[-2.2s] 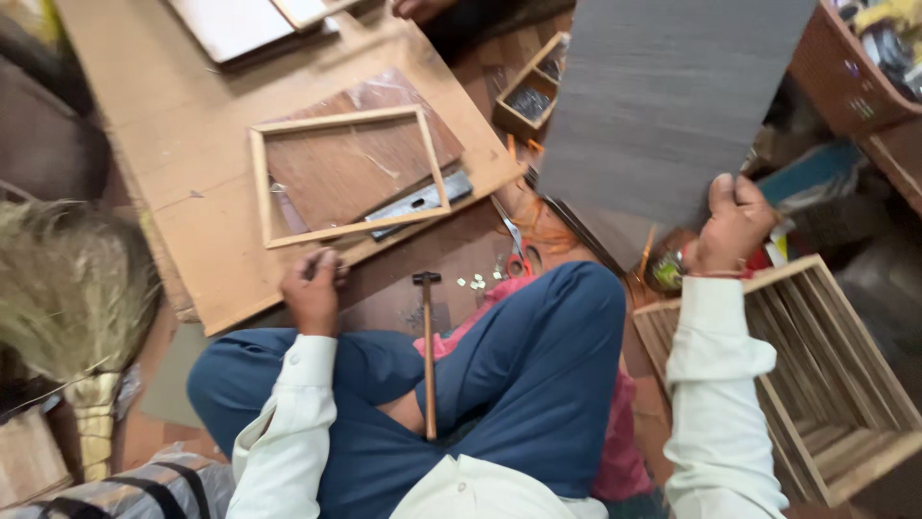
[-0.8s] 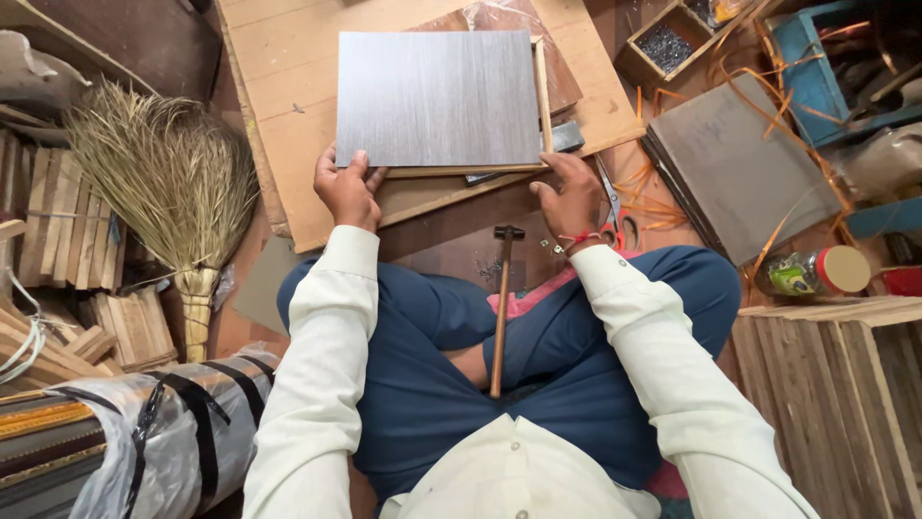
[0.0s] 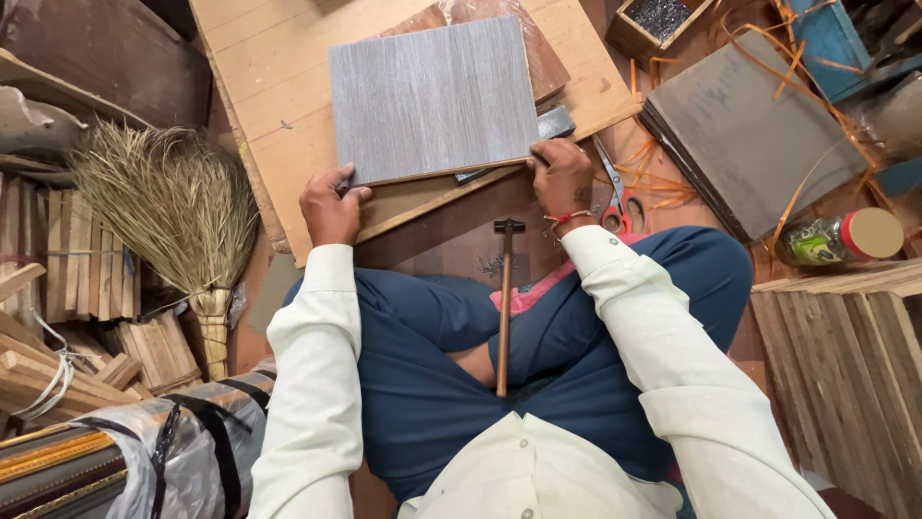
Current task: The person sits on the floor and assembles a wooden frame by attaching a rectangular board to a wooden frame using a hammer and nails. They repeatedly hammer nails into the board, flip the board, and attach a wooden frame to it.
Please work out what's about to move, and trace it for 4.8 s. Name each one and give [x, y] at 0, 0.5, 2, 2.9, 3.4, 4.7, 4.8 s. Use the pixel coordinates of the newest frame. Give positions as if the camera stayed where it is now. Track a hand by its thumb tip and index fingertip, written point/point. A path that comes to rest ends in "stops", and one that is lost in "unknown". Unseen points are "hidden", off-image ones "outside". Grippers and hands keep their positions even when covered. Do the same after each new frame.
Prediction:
grey wood-grain board: [432, 101] [432, 102] [445, 144] [434, 84] stops
hammer with wooden handle: [506, 303] [506, 303] [506, 303] [506, 303] [506, 303] [580, 206] [579, 197]
left hand: [361, 192]/[348, 167] [355, 188]/[346, 172] [483, 244]/[485, 243] [491, 182]/[503, 172] [532, 113]/[535, 111] [524, 121]/[532, 119] [528, 123]/[536, 121]
right hand: [532, 159]/[535, 148] [534, 157]/[537, 148] [548, 126]/[548, 121] [545, 119]/[542, 112] [553, 119]/[547, 110] [563, 254]/[558, 241] [567, 241]/[561, 231]

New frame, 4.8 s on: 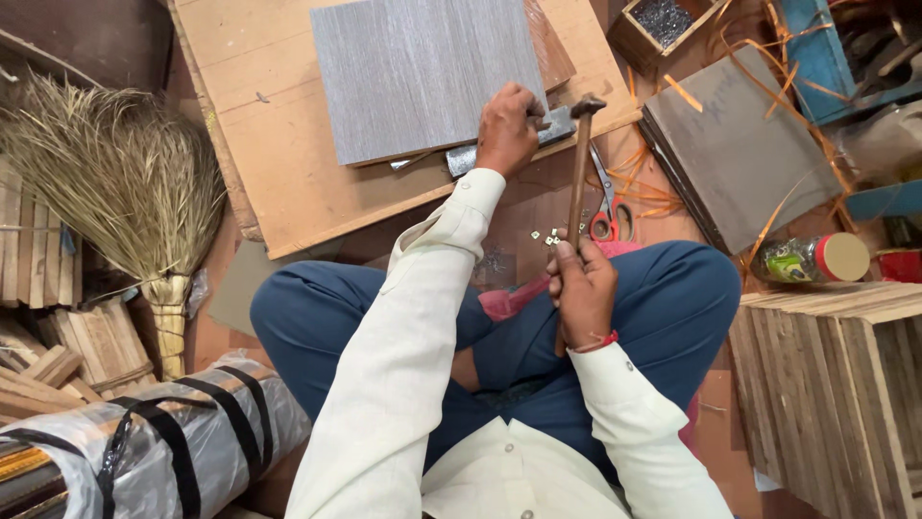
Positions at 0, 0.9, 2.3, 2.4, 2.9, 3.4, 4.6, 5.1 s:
grey wood-grain board: [428, 72] [428, 76] [433, 82] [432, 72] [438, 90] [435, 77] [448, 71] [485, 110]
hammer with wooden handle: [578, 202] [565, 187] [604, 159] [554, 184] [586, 165] [561, 186] [561, 184] [553, 179]
left hand: [528, 118]/[536, 117] [525, 115]/[535, 113] [519, 110]/[524, 109] [520, 112]/[525, 112] [522, 106]/[523, 106] [522, 106]/[525, 104] [389, 157]/[376, 142] [400, 165]/[400, 146]
right hand: [562, 246]/[556, 235] [564, 234]/[572, 211] [583, 233]/[598, 207] [552, 239]/[551, 228] [573, 229]/[588, 203] [559, 236]/[553, 242] [551, 221]/[550, 229] [550, 230]/[546, 226]

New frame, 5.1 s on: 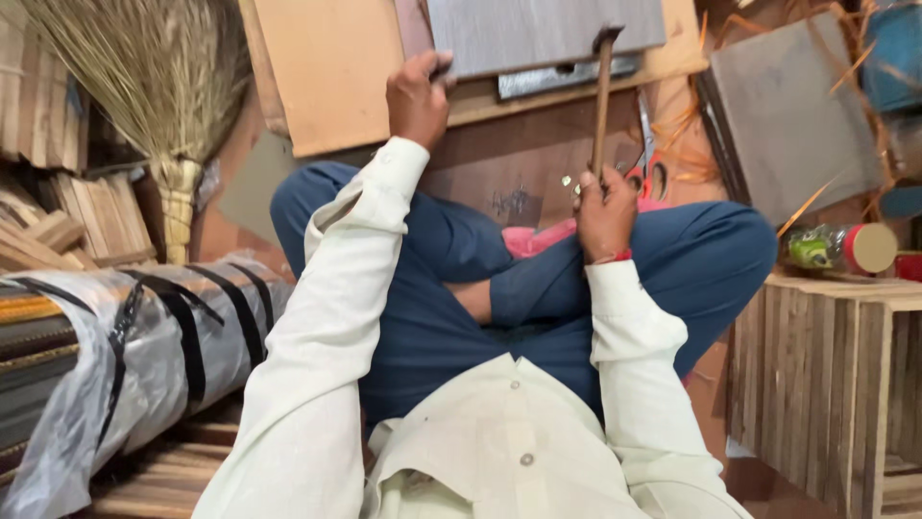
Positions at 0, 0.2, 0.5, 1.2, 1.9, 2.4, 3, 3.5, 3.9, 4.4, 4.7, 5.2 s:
grey wood-grain board: [545, 29] [545, 48] [545, 48] [545, 48] outside outside [542, 2] [543, 7] [545, 16] [544, 10] [548, 28] [548, 25]
hammer with wooden handle: [601, 118] [600, 117] [599, 121] [590, 120] [593, 119] [596, 125] [582, 126] [632, 90] [636, 88] [605, 102] [595, 121] [591, 131]
left hand: [442, 77]/[446, 55] [469, 118]/[469, 97] [508, 165]/[511, 164] [525, 167]/[521, 166] [537, 46]/[544, 46] [541, 48]/[549, 48] [542, 49]/[552, 49] [531, 45]/[541, 45] [532, 39]/[536, 41] [533, 41]/[539, 44] [530, 56]/[535, 47] [507, 172]/[507, 171]
right hand: [585, 174]/[581, 170] [584, 176]/[582, 166] [582, 175]/[578, 168] [575, 168]/[575, 163] [576, 173]/[575, 165] [578, 184]/[579, 175] [588, 190]/[597, 166] [610, 186]/[624, 161] [604, 180]/[618, 152] [598, 185]/[603, 165] [590, 183]/[584, 187] [583, 183]/[579, 177]

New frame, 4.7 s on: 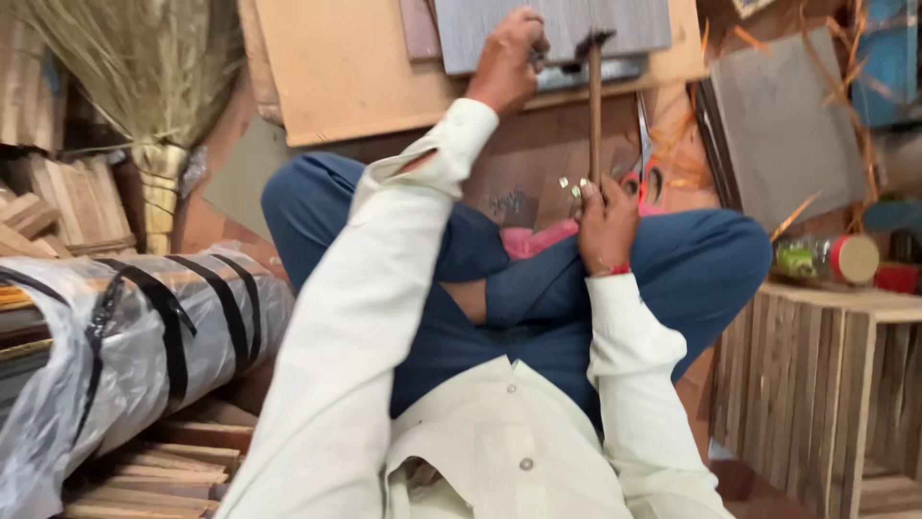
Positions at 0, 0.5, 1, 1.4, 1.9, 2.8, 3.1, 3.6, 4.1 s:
grey wood-grain board: [555, 26] [554, 22] [554, 22] [554, 22] [586, 10] stops
hammer with wooden handle: [595, 123] [600, 135] [601, 120] [602, 124] [585, 126] [577, 126] [550, 131] stops
left hand: [533, 54]/[539, 44] [503, 170]/[503, 169] [517, 176]/[514, 167] [449, 80]/[452, 77] [482, 61]/[480, 60] [505, 68]/[509, 67] [506, 68]/[511, 66] [505, 66]/[509, 63] [496, 79]/[497, 68]
right hand: [588, 185]/[581, 188] [581, 185]/[577, 179] [578, 182]/[575, 178] [577, 180]/[575, 175] [568, 182]/[567, 179] [569, 191]/[570, 181] [565, 205]/[572, 180] stops

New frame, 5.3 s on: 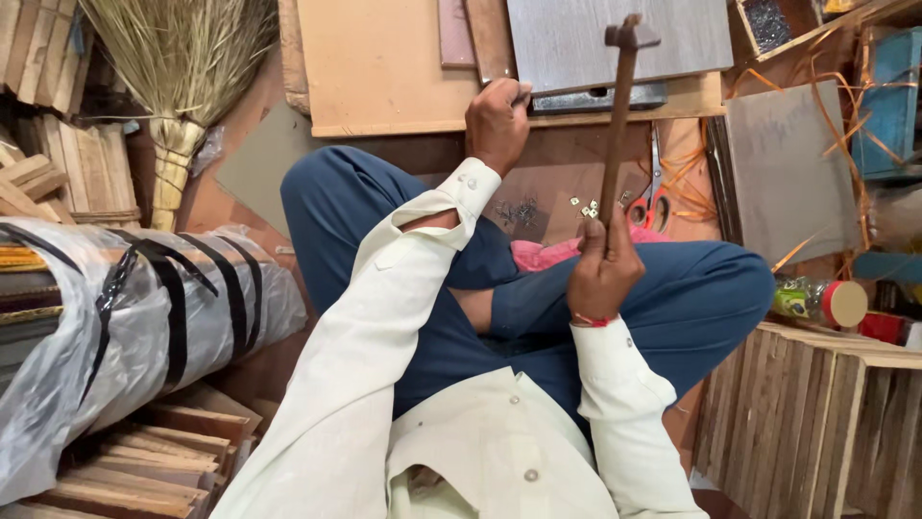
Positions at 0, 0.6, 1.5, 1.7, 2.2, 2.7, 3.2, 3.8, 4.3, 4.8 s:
grey wood-grain board: [619, 37] [608, 12] [582, 105] [561, 104] outside outside [517, 50] [523, 77] [507, 38] [502, 24]
hammer with wooden handle: [617, 137] [551, 244] [526, 263] stops
left hand: [521, 96]/[522, 93] [530, 76]/[509, 62] [424, 24]/[449, 20] outside [486, 107]/[468, 55] [465, 83]/[439, 48] [446, 71]/[426, 39] [549, 202]/[547, 205] [555, 202]/[556, 196] [551, 53]/[563, 54]
right hand: [590, 218]/[600, 198] [541, 243]/[521, 238] [812, 141]/[763, 113] [712, 172]/[686, 173] [628, 102]/[619, 95] [592, 116]/[600, 110] [584, 99]/[592, 86] [579, 90]/[583, 85] [577, 92]/[580, 82] [574, 105]/[572, 86]

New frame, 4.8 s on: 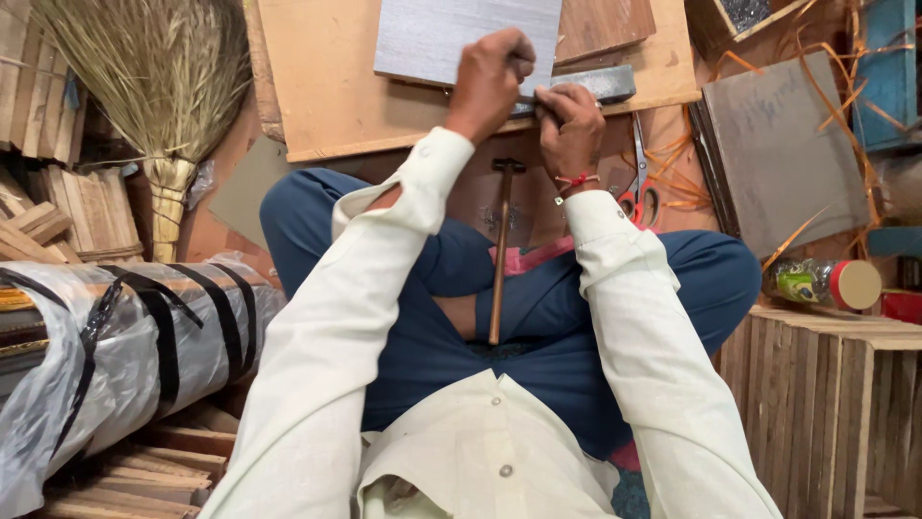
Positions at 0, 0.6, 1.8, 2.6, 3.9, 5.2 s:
grey wood-grain board: [464, 36] [462, 45] [463, 47] [463, 47] [453, 70] [453, 70]
hammer with wooden handle: [501, 245] [507, 237] [582, 139] [595, 127] [506, 265] [513, 248]
left hand: [514, 59]/[526, 58] [531, 70]/[537, 73] [537, 73]/[540, 77] [526, 67]/[534, 45] [571, 185]/[579, 180] [543, 192]/[541, 196]
right hand: [544, 106]/[539, 88] [500, 239]/[518, 211] [575, 208]/[585, 188] [583, 204]/[592, 185] [504, 250]/[495, 240] [551, 201]/[548, 192]

